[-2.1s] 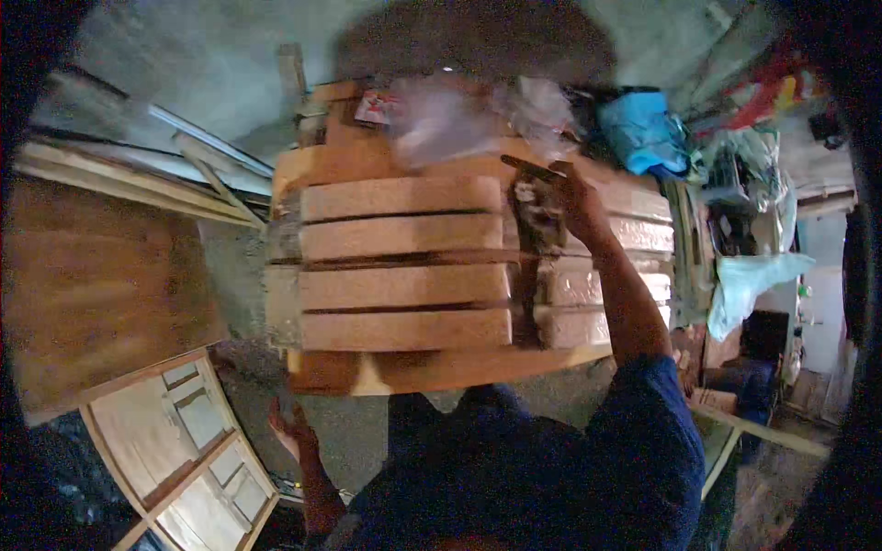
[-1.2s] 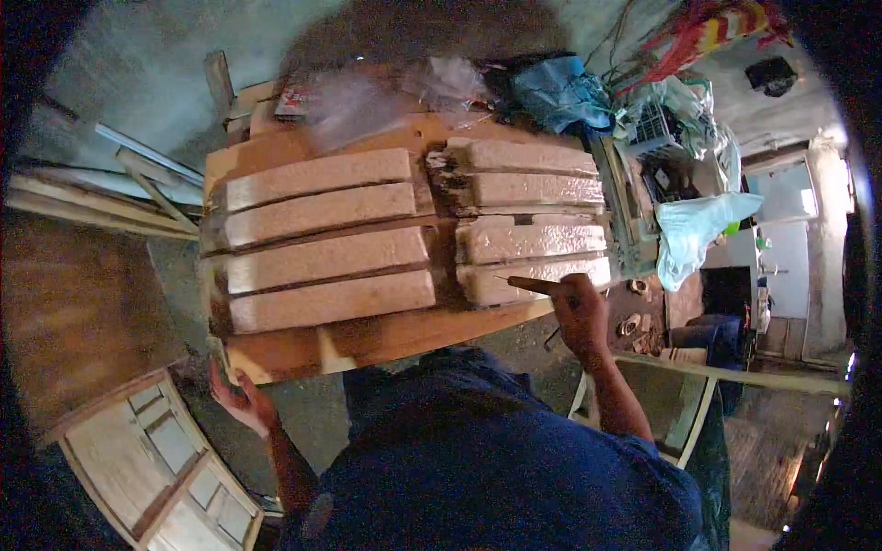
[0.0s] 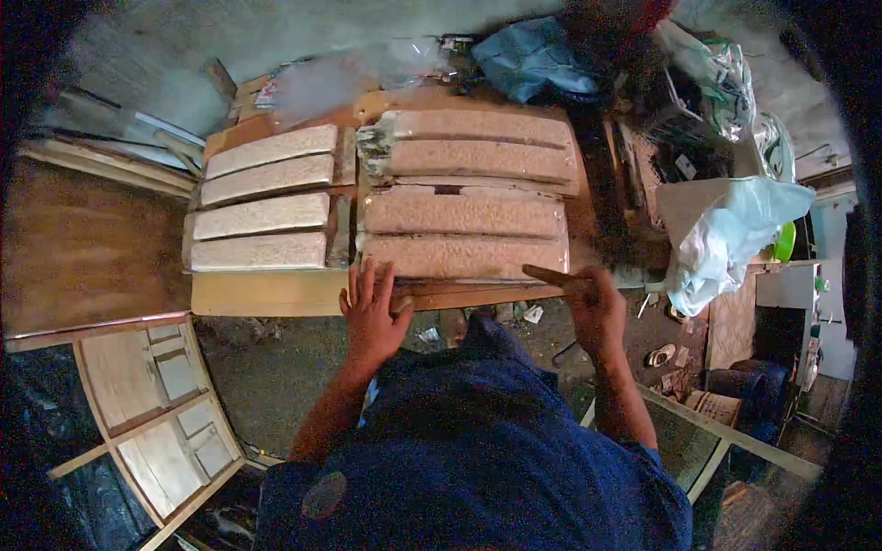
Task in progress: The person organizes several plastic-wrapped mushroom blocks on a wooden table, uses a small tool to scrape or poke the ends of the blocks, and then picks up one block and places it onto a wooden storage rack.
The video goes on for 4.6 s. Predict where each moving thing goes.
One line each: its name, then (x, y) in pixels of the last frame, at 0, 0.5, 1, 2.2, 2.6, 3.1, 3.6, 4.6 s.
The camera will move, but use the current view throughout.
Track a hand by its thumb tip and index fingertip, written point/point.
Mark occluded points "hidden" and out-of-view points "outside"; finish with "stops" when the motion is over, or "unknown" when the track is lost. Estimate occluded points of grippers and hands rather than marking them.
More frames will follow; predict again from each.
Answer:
small wooden-handled poking tool: (550, 277) (584, 278) (581, 269) (401, 236) (456, 204) (530, 216) (574, 224) (580, 169)
left hand: (408, 305)/(391, 264) (410, 305)/(388, 262) (409, 310)/(385, 269) (382, 341)/(345, 314) unknown
right hand: (575, 281)/(587, 275) (610, 285)/(618, 284) (605, 279)/(615, 274) (430, 240)/(433, 223) (482, 199)/(490, 191) (555, 218)/(563, 210) (598, 228)/(606, 225) (605, 172)/(612, 170)

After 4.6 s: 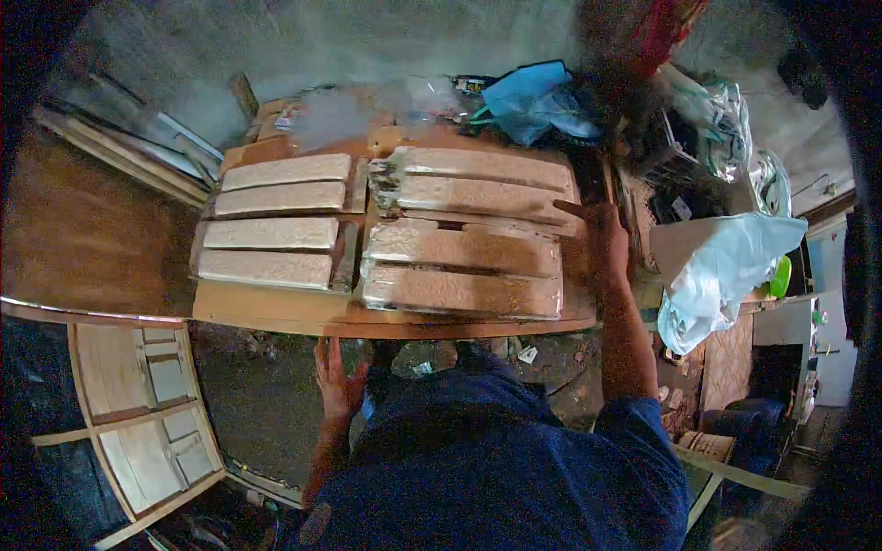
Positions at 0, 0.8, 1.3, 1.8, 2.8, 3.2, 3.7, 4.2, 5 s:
small wooden-handled poking tool: (575, 211) (481, 186) (438, 174) (533, 197) (619, 185) (563, 167) (497, 159) (460, 150) (528, 160)
left hand: (365, 365)/(335, 334) (360, 372)/(327, 344) (356, 375)/(321, 349) (361, 371)/(328, 342) (360, 372)/(325, 341) (351, 378)/(317, 353) (349, 382)/(314, 356) unknown
right hand: (599, 213)/(605, 211) (496, 184)/(505, 176) (455, 179)/(465, 171) (552, 193)/(556, 193) (615, 196)/(620, 196) (573, 168)/(579, 164) (514, 158)/(522, 153) (471, 148)/(480, 139) (546, 156)/(555, 156)

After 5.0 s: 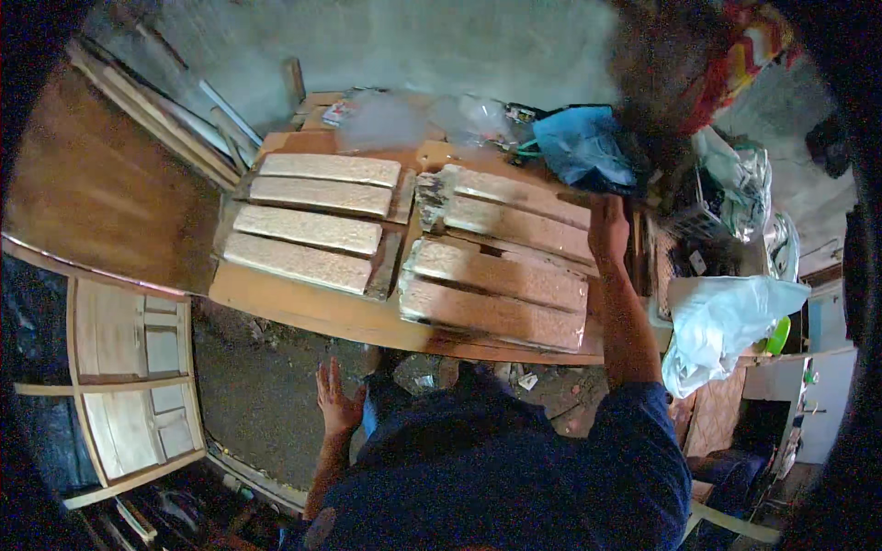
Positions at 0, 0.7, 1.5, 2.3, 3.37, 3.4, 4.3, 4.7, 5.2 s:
small wooden-handled poking tool: (577, 201) (640, 222) (387, 268) (299, 246) (261, 230) (265, 230) (357, 262) (385, 256) (365, 214)
left hand: (364, 387)/(335, 358) (368, 387)/(342, 354) (355, 364)/(320, 331) (318, 353)/(284, 323) unknown
right hand: (595, 201)/(603, 202) (638, 231)/(649, 227) (412, 268)/(414, 250) (316, 232)/(319, 217) (266, 226)/(275, 215) (272, 224)/(280, 214) (383, 253)/(382, 236) (413, 246)/(413, 237) (378, 217)/(381, 201)

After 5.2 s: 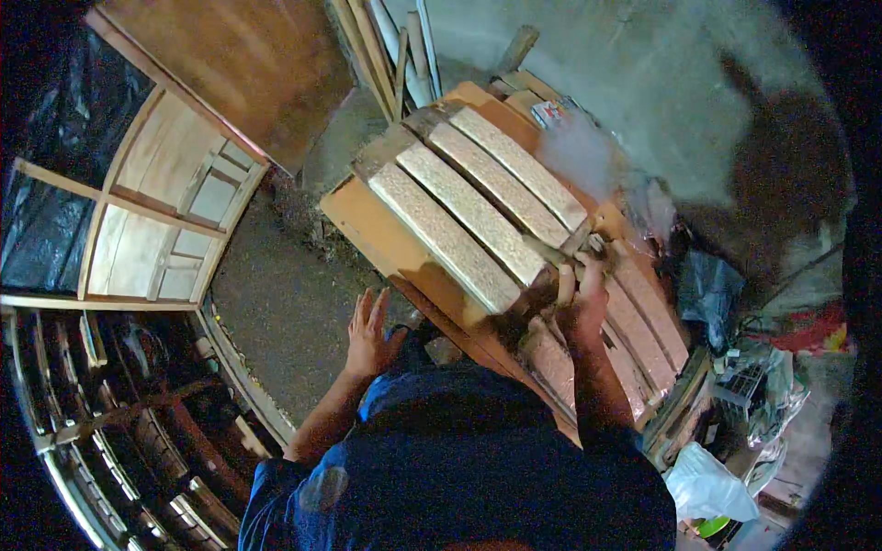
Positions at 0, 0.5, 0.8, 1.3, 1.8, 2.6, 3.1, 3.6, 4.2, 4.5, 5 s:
small wooden-handled poking tool: (549, 252) (488, 200) (465, 177) (437, 156) (491, 136) (567, 223) (599, 252) (591, 210) (544, 162) (526, 140) (506, 124)
left hand: (402, 332)/(384, 289) (384, 333)/(360, 295) (376, 331)/(352, 294) (368, 328)/(340, 295) (367, 330)/(340, 297) (387, 331)/(365, 290) (393, 332)/(373, 293) (390, 334)/(370, 295) (384, 336)/(359, 299) (381, 336)/(354, 297) (375, 334)/(347, 299)
right hand: (559, 265)/(570, 251) (513, 205)/(521, 191) (484, 180)/(491, 166) (454, 155)/(462, 142) (504, 135)/(513, 130) (584, 228)/(592, 221) (608, 258)/(616, 249) (604, 215)/(612, 207) (556, 164)/(568, 153) (538, 144)/(550, 133) (513, 117)/(523, 112)

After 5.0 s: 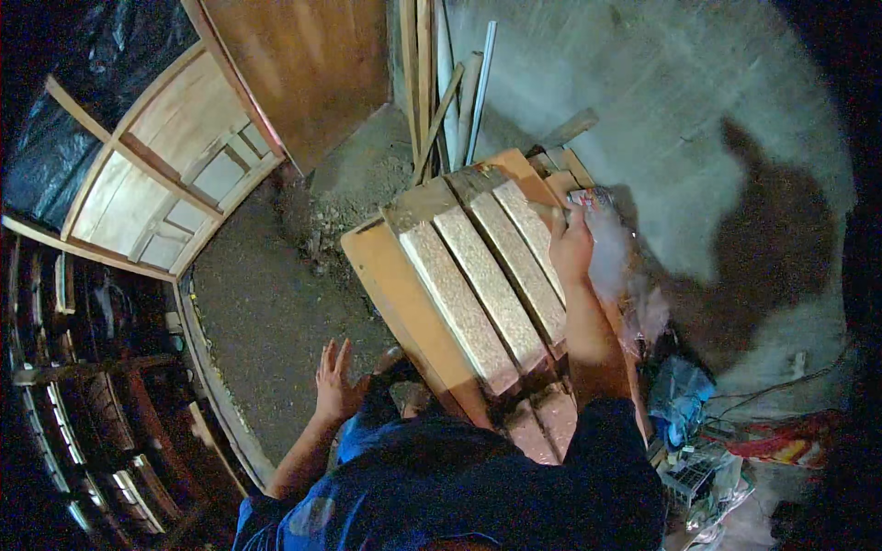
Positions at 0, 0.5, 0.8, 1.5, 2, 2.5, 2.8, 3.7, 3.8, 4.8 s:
small wooden-handled poking tool: (549, 214) (580, 249) (592, 303) (599, 371) (589, 364) (600, 369) (609, 389) (515, 467) (515, 487) (621, 445)
right hand: (558, 210)/(568, 206) (590, 258)/(601, 251) (607, 319)/(619, 309) (612, 375)/(607, 371) (596, 388)/(588, 381) (603, 401)/(595, 389) (605, 412)/(596, 399) (508, 483)/(513, 473) (506, 501)/(515, 491) (615, 453)/(631, 438)

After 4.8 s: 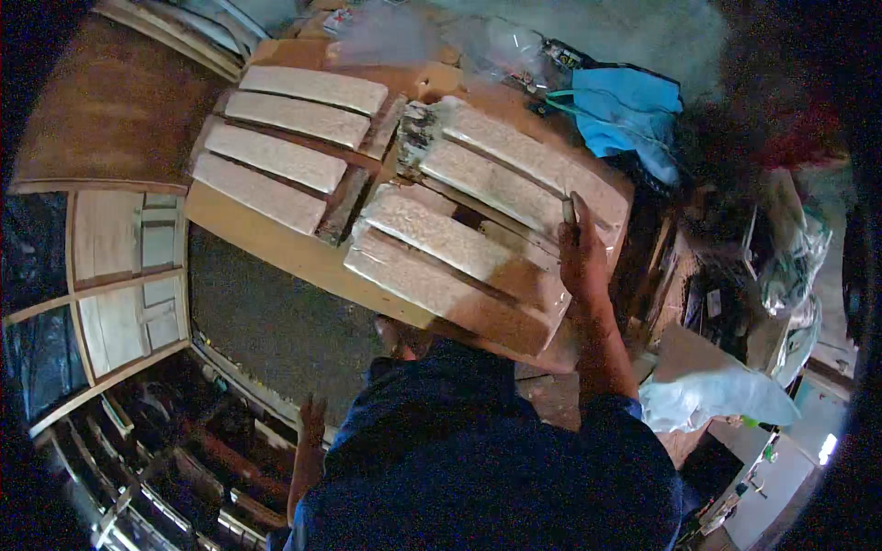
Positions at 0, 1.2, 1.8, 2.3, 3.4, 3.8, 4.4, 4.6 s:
small wooden-handled poking tool: (569, 215) (527, 175) (581, 175) (560, 201) hidden hidden (336, 274) (348, 263)
left hand: (323, 402)/(316, 391) (362, 402)/(341, 385) (361, 396)/(341, 378) (353, 406)/(337, 396) (376, 399)/(368, 395) (385, 402)/(380, 400) (389, 401)/(389, 403) (386, 402)/(392, 404)
right hand: (568, 231)/(578, 199) (517, 184)/(521, 157) (582, 181)/(579, 158) (574, 222)/(565, 201) (555, 201)/(557, 191) (452, 216)/(442, 201) (343, 281)/(331, 268) (343, 279)/(334, 266)

